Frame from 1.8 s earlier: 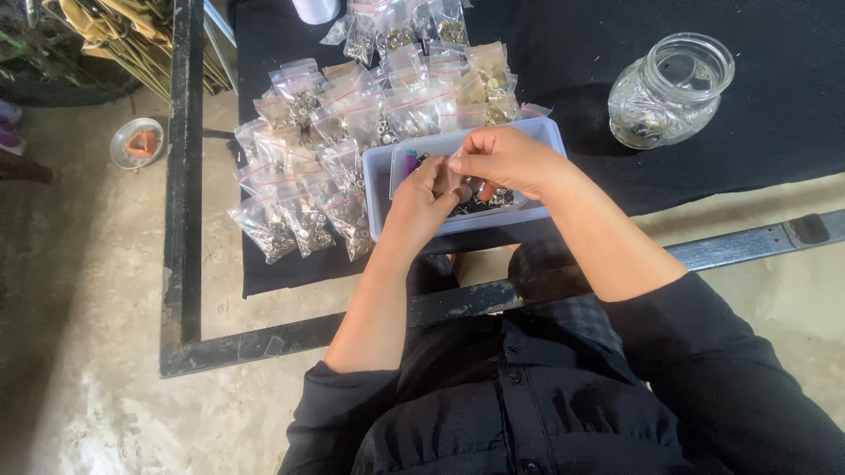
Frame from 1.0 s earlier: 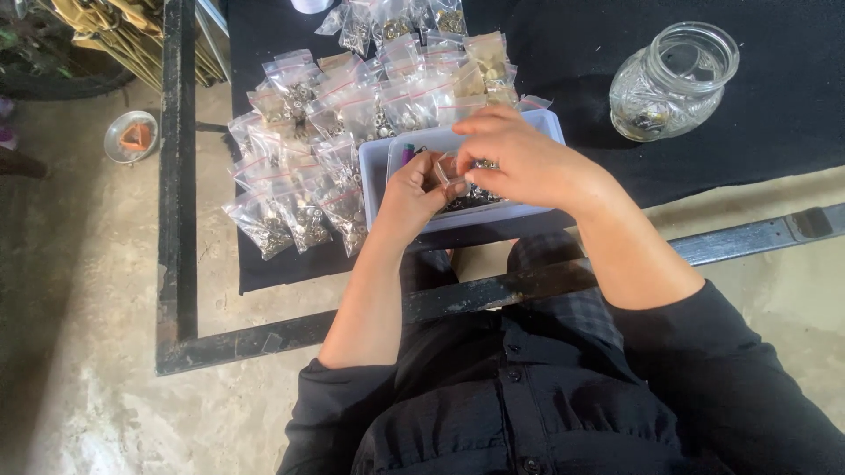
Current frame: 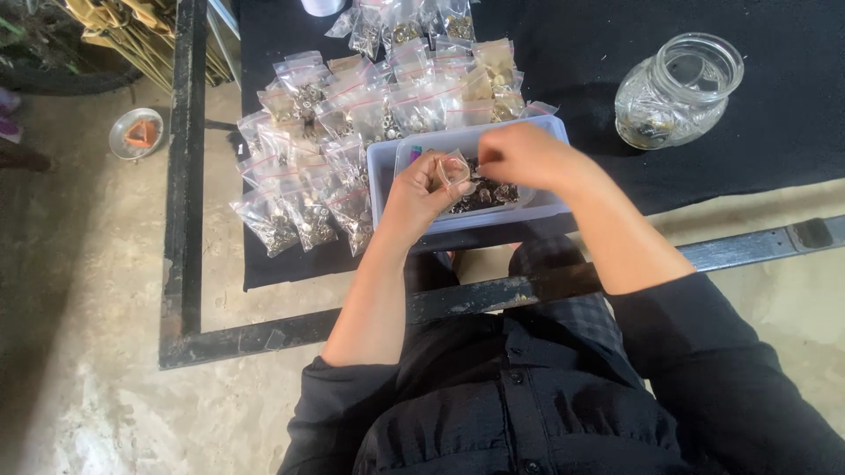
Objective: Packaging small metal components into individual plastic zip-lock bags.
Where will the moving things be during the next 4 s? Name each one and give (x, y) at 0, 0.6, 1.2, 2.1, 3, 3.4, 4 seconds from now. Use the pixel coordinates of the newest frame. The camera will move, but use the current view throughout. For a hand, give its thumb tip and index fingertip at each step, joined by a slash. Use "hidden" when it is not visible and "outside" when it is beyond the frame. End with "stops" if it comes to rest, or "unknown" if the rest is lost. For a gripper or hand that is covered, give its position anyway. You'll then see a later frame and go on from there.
left hand: (470, 183)/(458, 164) (473, 190)/(462, 173) (467, 181)/(457, 162) (472, 190)/(464, 169) (468, 183)/(462, 170) (452, 175)/(444, 161) (455, 174)/(446, 162)
right hand: (481, 168)/(480, 164) (467, 165)/(465, 161) (497, 185)/(488, 183) (498, 153)/(486, 138) (479, 153)/(480, 158) (505, 183)/(515, 186) (510, 180)/(516, 191)

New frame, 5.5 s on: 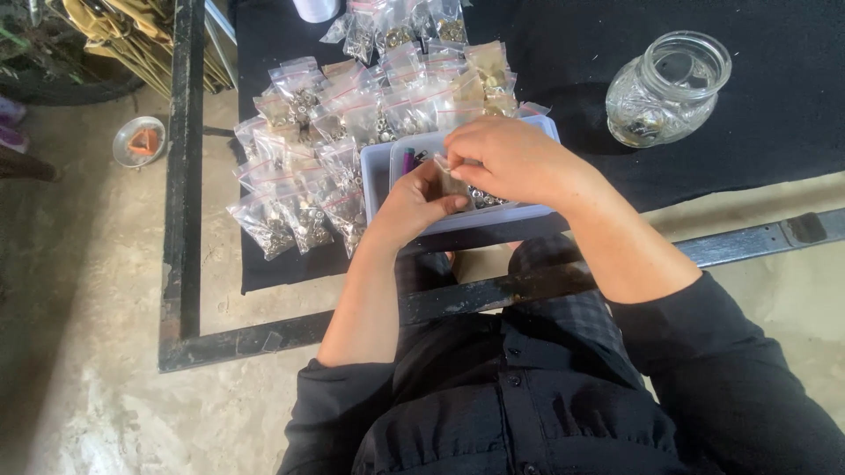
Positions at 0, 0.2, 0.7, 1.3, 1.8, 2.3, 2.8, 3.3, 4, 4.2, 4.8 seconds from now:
small zip-lock bag of metal parts: (449, 181) (447, 177) (444, 177) (435, 206) (430, 193) (422, 174) (456, 182) (459, 183) (449, 192) stops
left hand: (466, 205)/(457, 182) (466, 201)/(454, 186) (463, 205)/(458, 168) (414, 193)/(455, 179) (418, 182)/(453, 173) (406, 159)/(437, 161) (453, 174)/(467, 156) (455, 175)/(467, 171) (471, 207)/(466, 194) (461, 193)/(460, 175) (461, 191)/(460, 169)
right hand: (454, 172)/(462, 176) (461, 160)/(457, 164) (452, 155)/(437, 147) (448, 177)/(433, 157) (462, 146)/(457, 146) (476, 152)/(485, 169) (467, 166)/(457, 145) (476, 179)/(462, 169) (464, 198)/(456, 203) (462, 172)/(460, 177) (482, 165)/(490, 180)

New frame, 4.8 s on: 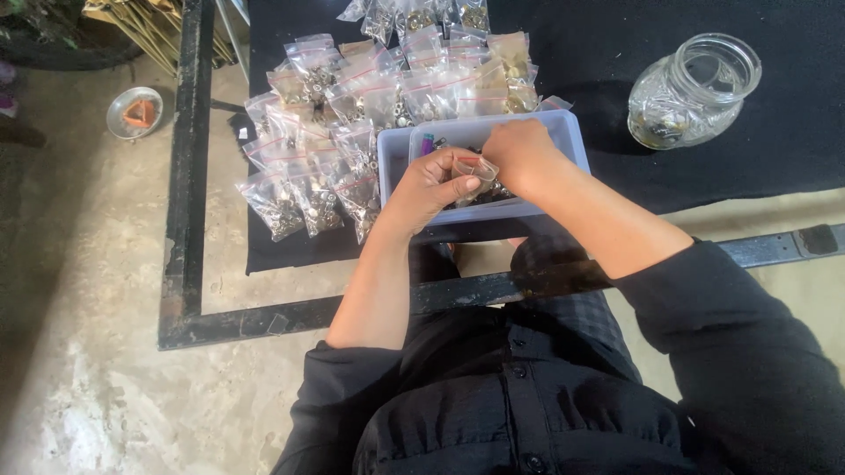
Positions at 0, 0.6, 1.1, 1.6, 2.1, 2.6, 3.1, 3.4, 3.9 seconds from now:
left hand: (487, 181)/(486, 158) (487, 187)/(487, 162) (485, 187)/(480, 170) (487, 182)/(485, 160) (488, 181)/(488, 157) (487, 179)/(486, 157) (488, 184)/(484, 168) (491, 183)/(489, 168) (496, 190)/(489, 175)
right hand: (501, 158)/(509, 173) (518, 137)/(503, 134) (487, 159)/(471, 159) (516, 160)/(520, 170) (501, 158)/(502, 170) (502, 152)/(504, 157) (496, 156)/(496, 153) (498, 177)/(485, 167) (487, 152)/(480, 148)

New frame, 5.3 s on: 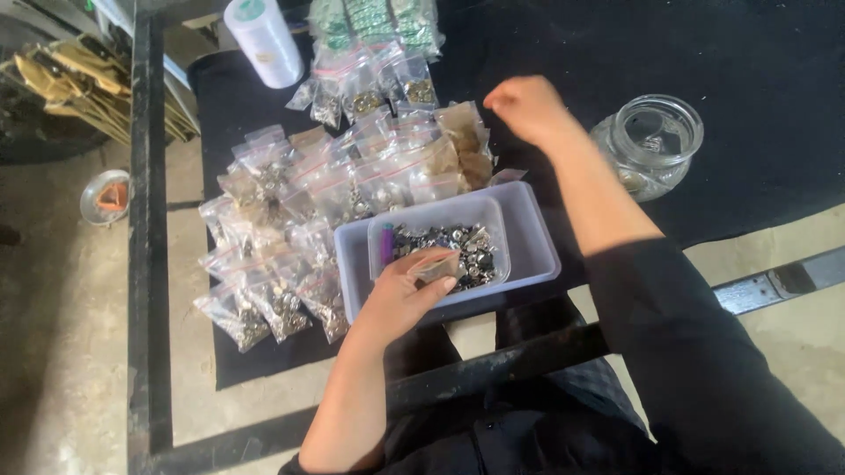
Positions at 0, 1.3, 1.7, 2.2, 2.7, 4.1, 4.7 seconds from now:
small zip-lock bag of metal parts: (436, 269) (431, 268) (429, 268) (429, 266) (431, 269) (444, 135) (469, 141)
clear zip-lock bag of metal parts: hidden (492, 85) (463, 139) (459, 141) (459, 141) hidden hidden
brownish zip-lock bag of metal parts: hidden hidden hidden hidden hidden (499, 111) (515, 101)
left hand: (451, 280)/(458, 255) (443, 278)/(452, 250) (444, 277)/(453, 249) (444, 277)/(449, 249) (445, 279)/(452, 251) (459, 154)/(451, 132) (470, 147)/(440, 109)
right hand: (497, 101)/(485, 105) (514, 78)/(514, 75) (472, 127)/(477, 124) (477, 118)/(474, 90) (501, 130)/(495, 130) (515, 104)/(508, 101) (530, 91)/(525, 87)

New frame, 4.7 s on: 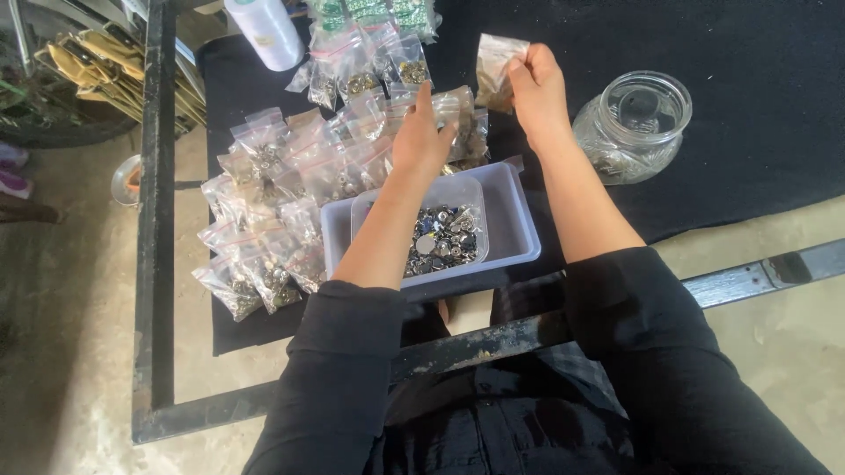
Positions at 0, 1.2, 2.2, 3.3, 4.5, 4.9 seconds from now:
brownish zip-lock bag of metal parts: (498, 73) (330, 178) (373, 195) (387, 203) (403, 219) (400, 225)
small red-striped zip-lock bag: hidden (486, 152) (449, 155) (452, 154) (457, 158) hidden
left hand: (452, 122)/(423, 82) (339, 195)/(341, 185) (380, 209)/(383, 188) (382, 211)/(394, 201) (410, 232)/(413, 216) (401, 225)/(411, 217)
right hand: (513, 62)/(508, 58) (504, 141)/(501, 138) (452, 158)/(453, 137) (454, 162)/(461, 145) (460, 155)/(468, 131) (419, 206)/(411, 193)

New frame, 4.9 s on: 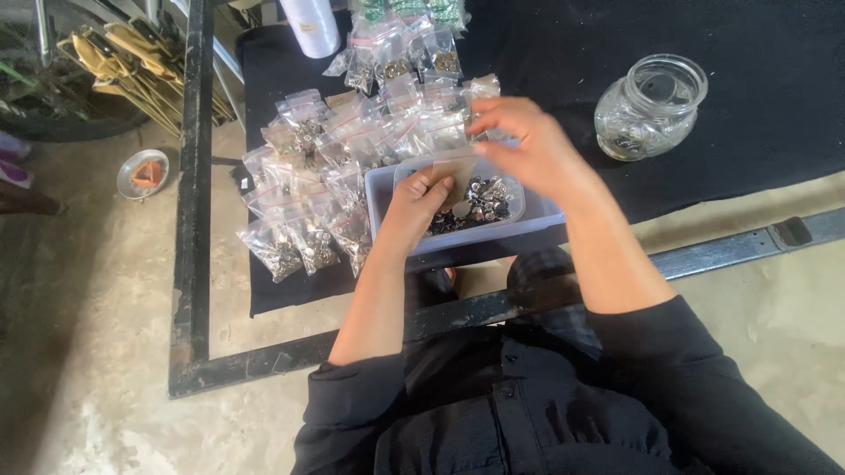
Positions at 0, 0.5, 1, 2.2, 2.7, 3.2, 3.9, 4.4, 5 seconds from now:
brownish zip-lock bag of metal parts: (449, 179) (449, 181) (460, 196) (453, 210) (449, 211) (444, 211) (417, 170) (415, 169) (441, 180)
left hand: (451, 179)/(458, 173) (441, 173)/(455, 170) (461, 191)/(469, 184) (447, 197)/(467, 214) (466, 214)/(460, 218) (460, 214)/(458, 204) (422, 167)/(416, 152) (423, 164)/(418, 153) (456, 184)/(451, 173)
right hand: (479, 150)/(474, 136) (467, 168)/(465, 157) (470, 179)/(474, 175) (466, 198)/(465, 200) (463, 216)/(461, 212) (468, 203)/(453, 201) (487, 217)/(473, 203) (456, 191)/(457, 191) (464, 149)/(460, 145)

